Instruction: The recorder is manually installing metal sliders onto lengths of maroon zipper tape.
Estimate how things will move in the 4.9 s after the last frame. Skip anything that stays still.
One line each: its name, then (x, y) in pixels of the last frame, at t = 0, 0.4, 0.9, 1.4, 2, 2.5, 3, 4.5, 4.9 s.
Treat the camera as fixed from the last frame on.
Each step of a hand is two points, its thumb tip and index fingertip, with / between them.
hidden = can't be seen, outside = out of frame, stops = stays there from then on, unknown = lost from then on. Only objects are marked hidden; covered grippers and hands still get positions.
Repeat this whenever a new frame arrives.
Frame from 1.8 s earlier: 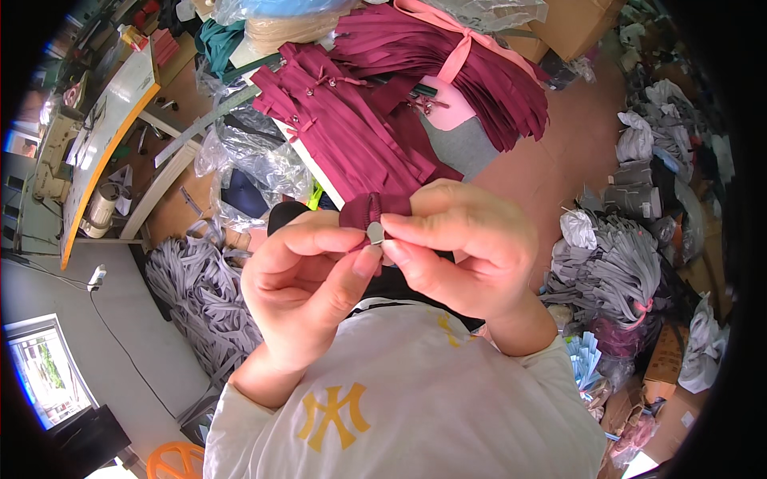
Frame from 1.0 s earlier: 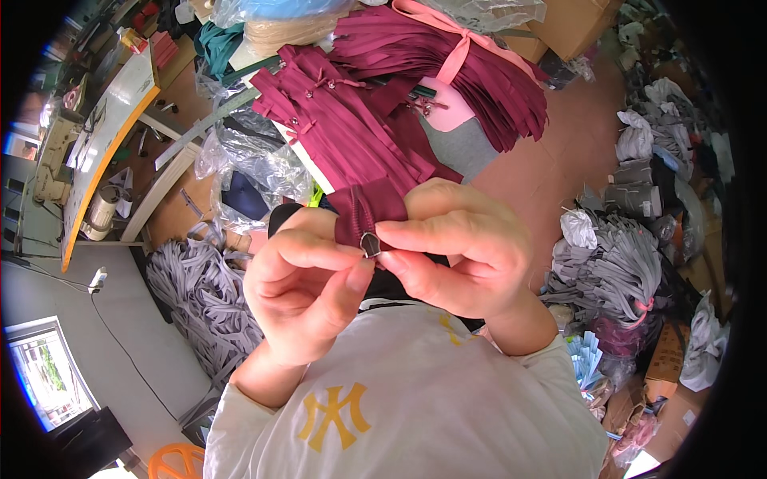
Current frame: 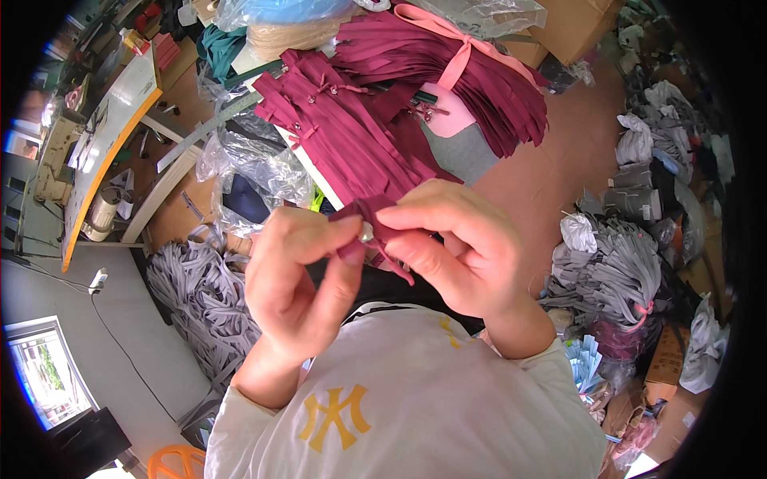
maroon zipper tape: (366, 220) (375, 251) (361, 257) (369, 253) (369, 250) (367, 250) (367, 251) (356, 239) (355, 243)
metal slider with maroon pull tab: (366, 232) (358, 218) (352, 212) (352, 208) (355, 208) (349, 202) (354, 204) (366, 194) (359, 203)
left hand: (353, 252)/(346, 229) (325, 230)/(337, 225) (315, 220)/(335, 213) (318, 211)/(338, 207) (327, 209)/(342, 202) (313, 204)/(330, 194) (321, 209)/(338, 199) (352, 230)/(353, 215) (347, 227)/(351, 214)
right hand: (396, 247)/(393, 216) (384, 220)/(378, 165) (369, 247)/(366, 220) (379, 220)/(369, 210) (373, 218)/(383, 215) (376, 222)/(380, 152) (376, 217)/(379, 147) (390, 195)/(395, 179) (387, 199)/(389, 185)

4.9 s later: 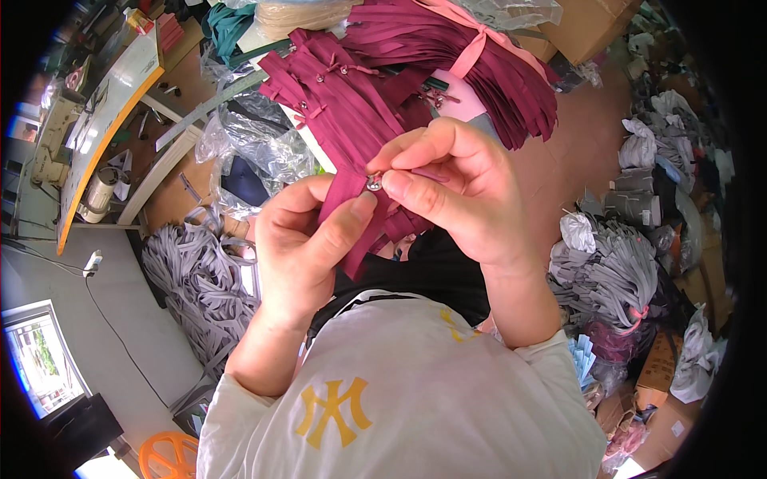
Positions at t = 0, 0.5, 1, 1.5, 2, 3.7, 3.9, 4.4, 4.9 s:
maroon zipper tape: (366, 225) (372, 221) (377, 221) (378, 222) (380, 220) (377, 223) (377, 220) (379, 219) (384, 217)
left hand: (358, 208)/(362, 194) (364, 203)/(364, 186) (355, 203)/(354, 187) (356, 204)/(352, 195) (357, 202)/(357, 188) (351, 198)/(353, 182) (349, 201)/(353, 183) (354, 197)/(351, 180) (361, 211)/(362, 187)
right hand: (403, 180)/(406, 165) (397, 184)/(390, 141) (390, 189)/(382, 168) (388, 188)/(378, 170) (389, 183)/(379, 168) (389, 184)/(373, 170) (398, 177)/(382, 165) (389, 184)/(378, 169) (396, 185)/(387, 167)

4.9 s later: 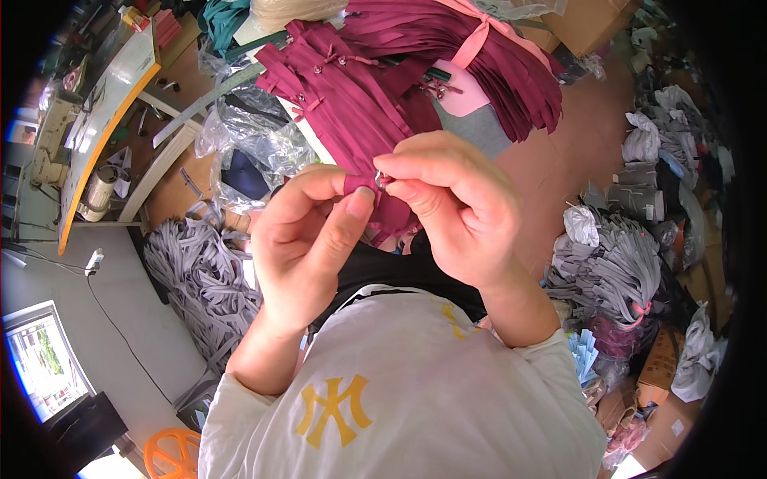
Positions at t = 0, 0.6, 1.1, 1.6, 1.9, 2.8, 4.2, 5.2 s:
maroon zipper tape: (383, 213) (385, 218) (379, 230) (373, 241) (374, 246) (387, 239) (379, 228) (385, 217)
metal slider with maroon pull tab: (382, 178) (380, 187) (397, 214) (388, 279) (378, 287) (393, 219) (379, 200) (389, 188)
left hand: (360, 208)/(360, 183) (363, 207)/(357, 199) (367, 219)/(365, 211) (371, 263)/(372, 259) (364, 274)/(360, 266) (378, 240)/(368, 223) (352, 215)/(353, 205) (358, 216)/(356, 186)
right hand: (396, 180)/(386, 162) (403, 181)/(381, 163) (397, 209)/(396, 193) (393, 289)/(405, 290) (389, 292)/(402, 292) (404, 222)/(406, 207) (401, 196)/(392, 183) (413, 185)/(408, 173)

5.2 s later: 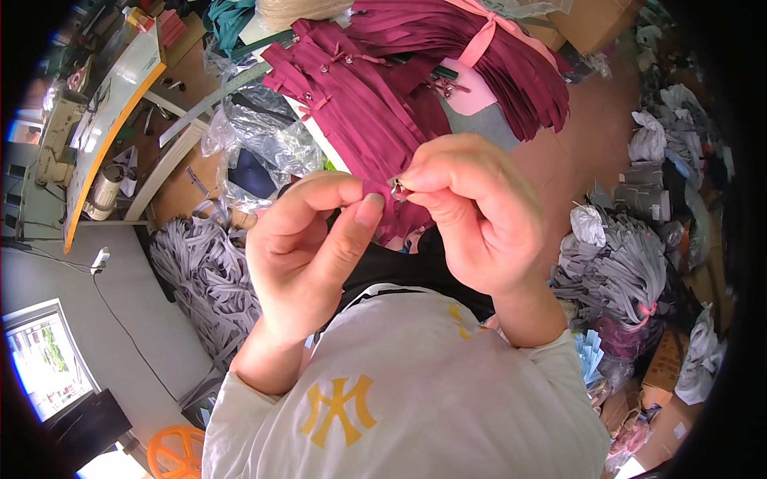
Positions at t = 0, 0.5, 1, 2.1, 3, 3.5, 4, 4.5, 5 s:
maroon zipper tape: (393, 216) (393, 221) (391, 228) (403, 240) (392, 235) (386, 240) (374, 240) (378, 216) (390, 203)
metal slider with maroon pull tab: (397, 187) (392, 189) (390, 196) (378, 240) (370, 203) (371, 193) (341, 192) (326, 185) (314, 181)
left hand: (366, 215)/(364, 184) (372, 222)/(369, 203) (374, 209)/(365, 198) (362, 245)/(349, 230) (356, 223)/(362, 183) (363, 224)/(362, 175) (331, 209)/(341, 168) (340, 203)/(328, 163) (327, 202)/(307, 167)
right hand: (421, 184)/(416, 172) (417, 185)/(411, 173) (416, 189)/(407, 183) (403, 252)/(413, 251) (403, 205)/(400, 133) (396, 210)/(392, 134) (389, 220)/(388, 146) (395, 207)/(396, 149) (403, 203)/(395, 191)

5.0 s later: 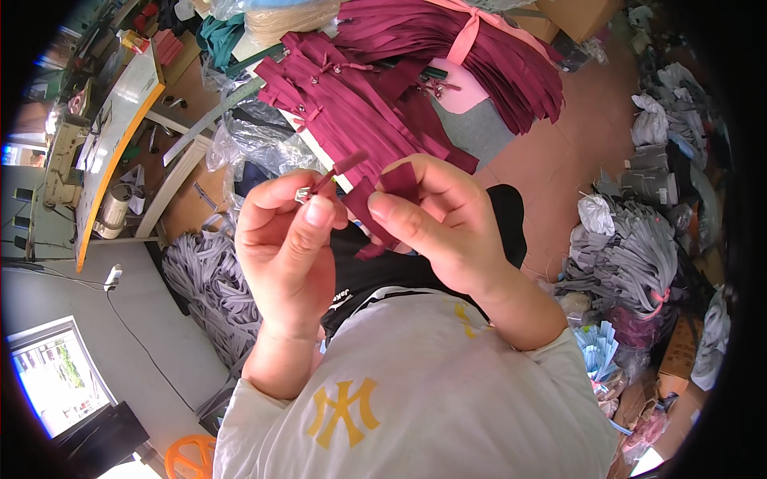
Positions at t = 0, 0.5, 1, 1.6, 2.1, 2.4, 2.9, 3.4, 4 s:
maroon zipper tape: (376, 210) (396, 220) (382, 205) (401, 243) (392, 284) (388, 259) (389, 209) (384, 213) (382, 220)
metal slider with maroon pull tab: (303, 194) (333, 219) (334, 192) (391, 201) (399, 253) (406, 228) (418, 185) (423, 187) (411, 193)
left hand: (317, 213)/(295, 181) (342, 250)/(327, 202) (324, 218)/(316, 176) (386, 239)/(343, 185) (378, 259)/(336, 233) (386, 250)/(340, 214) (385, 217)/(384, 195) (385, 211)/(378, 202) (386, 218)/(372, 207)
right hand: (388, 209)/(381, 198) (385, 243)/(379, 226) (373, 225)/(377, 205) (405, 204)/(387, 176) (406, 266)/(404, 246) (415, 236)/(411, 216) (428, 197)/(420, 173) (441, 194)/(422, 175) (430, 200)/(411, 181)

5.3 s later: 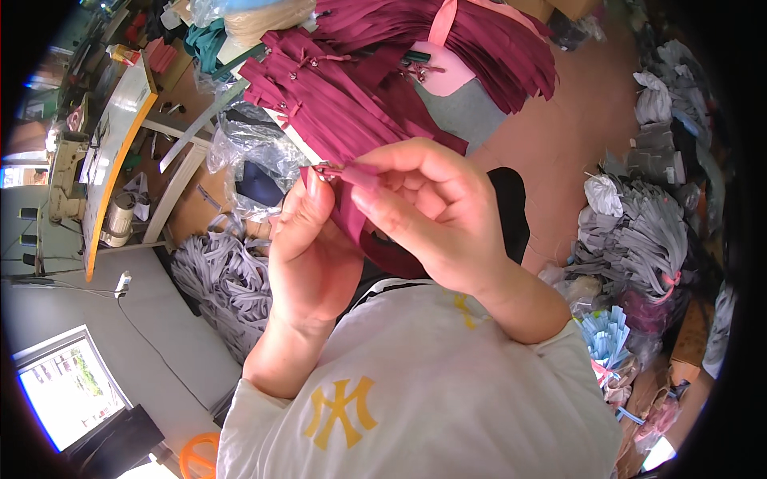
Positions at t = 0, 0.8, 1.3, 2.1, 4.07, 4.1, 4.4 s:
maroon zipper tape: (351, 222) (349, 227) (340, 219) (342, 236) (354, 230) (354, 230) (353, 210)
metal slider with maroon pull tab: (324, 170) (319, 171) (328, 178) (331, 198) (376, 255) (376, 256) (369, 238)
left hand: (296, 183)/(336, 169) (298, 185)/(328, 169) (309, 185)/(337, 170) (305, 220)/(311, 183) (357, 272)/(350, 257) (358, 272)/(352, 257) (356, 254)/(346, 235)
right hand: (369, 197)/(362, 173) (349, 204)/(359, 198) (349, 201)/(358, 196) (350, 229)/(364, 216) (389, 271)/(368, 226) (388, 272)/(367, 232) (382, 249)/(360, 214)

